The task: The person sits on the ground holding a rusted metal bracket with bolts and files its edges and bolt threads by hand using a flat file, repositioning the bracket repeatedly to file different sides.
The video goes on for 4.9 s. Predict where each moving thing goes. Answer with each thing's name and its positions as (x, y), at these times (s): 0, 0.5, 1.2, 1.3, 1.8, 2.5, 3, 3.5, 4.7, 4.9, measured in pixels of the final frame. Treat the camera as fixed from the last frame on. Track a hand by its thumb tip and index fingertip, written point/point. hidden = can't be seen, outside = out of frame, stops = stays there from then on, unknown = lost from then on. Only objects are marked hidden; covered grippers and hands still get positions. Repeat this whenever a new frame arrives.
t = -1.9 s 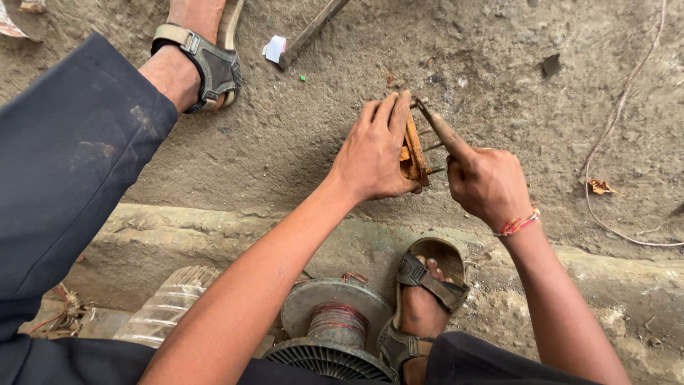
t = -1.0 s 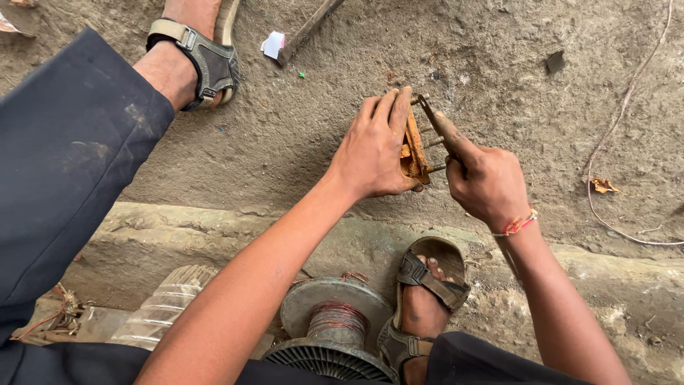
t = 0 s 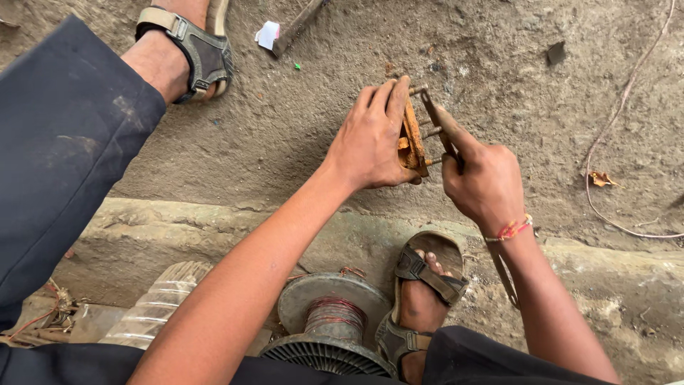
rusty metal bracket with bolts: (409, 137) (401, 112) (400, 97) stops
long flat metal file blade: (454, 155) (503, 159) (441, 127) (440, 127) (430, 120) (424, 117) (441, 142) (428, 114) (434, 117) (426, 99)
left hand: (421, 172)/(397, 76) (410, 153)/(392, 44) (407, 131)/(381, 30) (408, 129)/(382, 31) (397, 127)/(383, 29) (400, 126)/(383, 31) (392, 124)/(380, 29) (402, 130)/(381, 31) (394, 121)/(384, 30) (401, 121)/(383, 31)
right hand: (452, 156)/(438, 104) (487, 166)/(541, 103) (445, 156)/(447, 106) (444, 154)/(443, 107) (438, 150)/(436, 119) (430, 149)/(431, 117) (448, 175)/(443, 133) (436, 143)/(432, 110) (441, 143)/(437, 105) (437, 131)/(431, 87)

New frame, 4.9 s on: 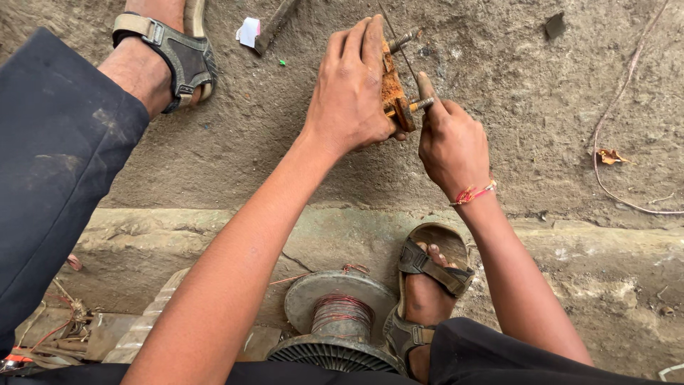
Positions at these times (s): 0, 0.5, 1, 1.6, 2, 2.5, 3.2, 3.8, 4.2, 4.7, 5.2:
rusty metal bracket with bolts: (392, 86) (389, 82) (390, 88) (393, 97) (385, 106) (386, 113) (398, 134) (393, 102) (395, 94) (388, 94) (409, 122)
long flat metal file blade: (418, 86) (466, 157) (490, 154) (498, 184) (503, 198) (488, 190) (474, 188) (466, 192) (467, 180) (464, 179) (471, 179)
left hand: (394, 111)/(367, 17) (378, 104)/(362, 8) (394, 117)/(369, 16) (402, 124)/(374, 31) (382, 133)/(396, 69) (380, 140)/(396, 86) (410, 182)/(390, 70) (395, 149)/(400, 51) (394, 129)/(382, 44) (407, 143)/(360, 33) (421, 171)/(382, 81)
right hand: (432, 117)/(422, 72) (463, 177)/(467, 142) (482, 172)/(497, 137) (485, 207)/(505, 177) (494, 223)/(512, 198) (478, 215)/(495, 190) (464, 209)/(480, 182) (456, 212)/(472, 182) (458, 199)/(476, 172) (455, 200)/(471, 172) (460, 199)/(477, 171)

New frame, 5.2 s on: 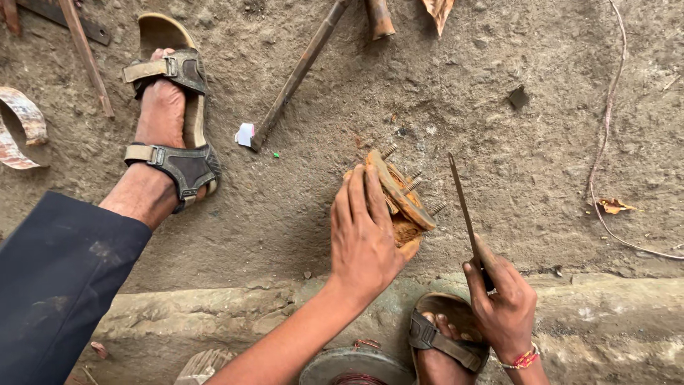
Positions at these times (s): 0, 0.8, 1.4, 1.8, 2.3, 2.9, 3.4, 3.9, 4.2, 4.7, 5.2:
rusty metal bracket with bolts: (398, 200) (404, 211) (417, 216) (430, 223) (435, 226) (433, 226) stops
long flat metal file blade: (473, 244) (477, 249) (511, 249) (475, 187) (471, 202) (466, 201) (467, 203) (479, 219) (506, 235) (473, 211) (470, 210)
left hand: (419, 244)/(365, 169) (425, 251)/(386, 198) (463, 252)/(389, 177) (473, 258)/(393, 171) (479, 262)/(395, 177) (477, 264)/(394, 174) (477, 260)/(393, 172) (473, 263)/(393, 169) (474, 260)/(393, 169) stops
right hand: (467, 265)/(478, 236) (472, 271)/(481, 244) (504, 256)/(508, 247) (492, 202)/(478, 177) (489, 213)/(463, 191) (489, 222)/(460, 195) (487, 221)/(468, 199) (491, 239)/(484, 221) (504, 247)/(502, 230) (482, 227)/(478, 211) (481, 227)/(466, 202)

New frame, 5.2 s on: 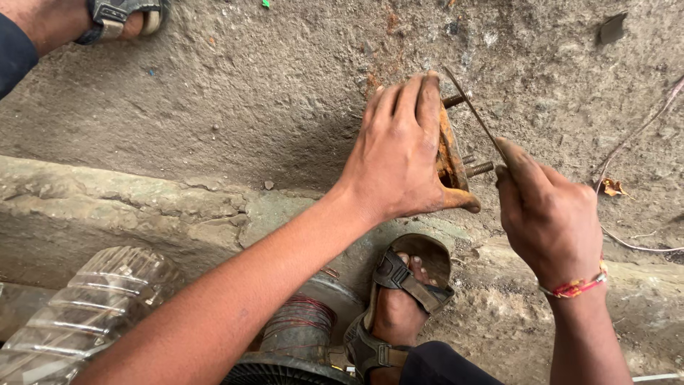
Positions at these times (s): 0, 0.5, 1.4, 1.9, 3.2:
rusty metal bracket with bolts: (447, 150) (447, 147) (457, 158) (458, 160) (454, 153)
long flat metal file blade: (498, 148) (496, 187) (496, 179) (488, 160) (486, 144)
left hand: (481, 206)/(425, 74) (483, 203)/(424, 69) (491, 210)/(434, 87) (482, 207)/(434, 89) (477, 207)/(429, 83)
right hand: (501, 170)/(499, 138) (501, 216)/(502, 189) (502, 220)/(511, 162) (500, 197)/(493, 144) (508, 201)/(492, 138)

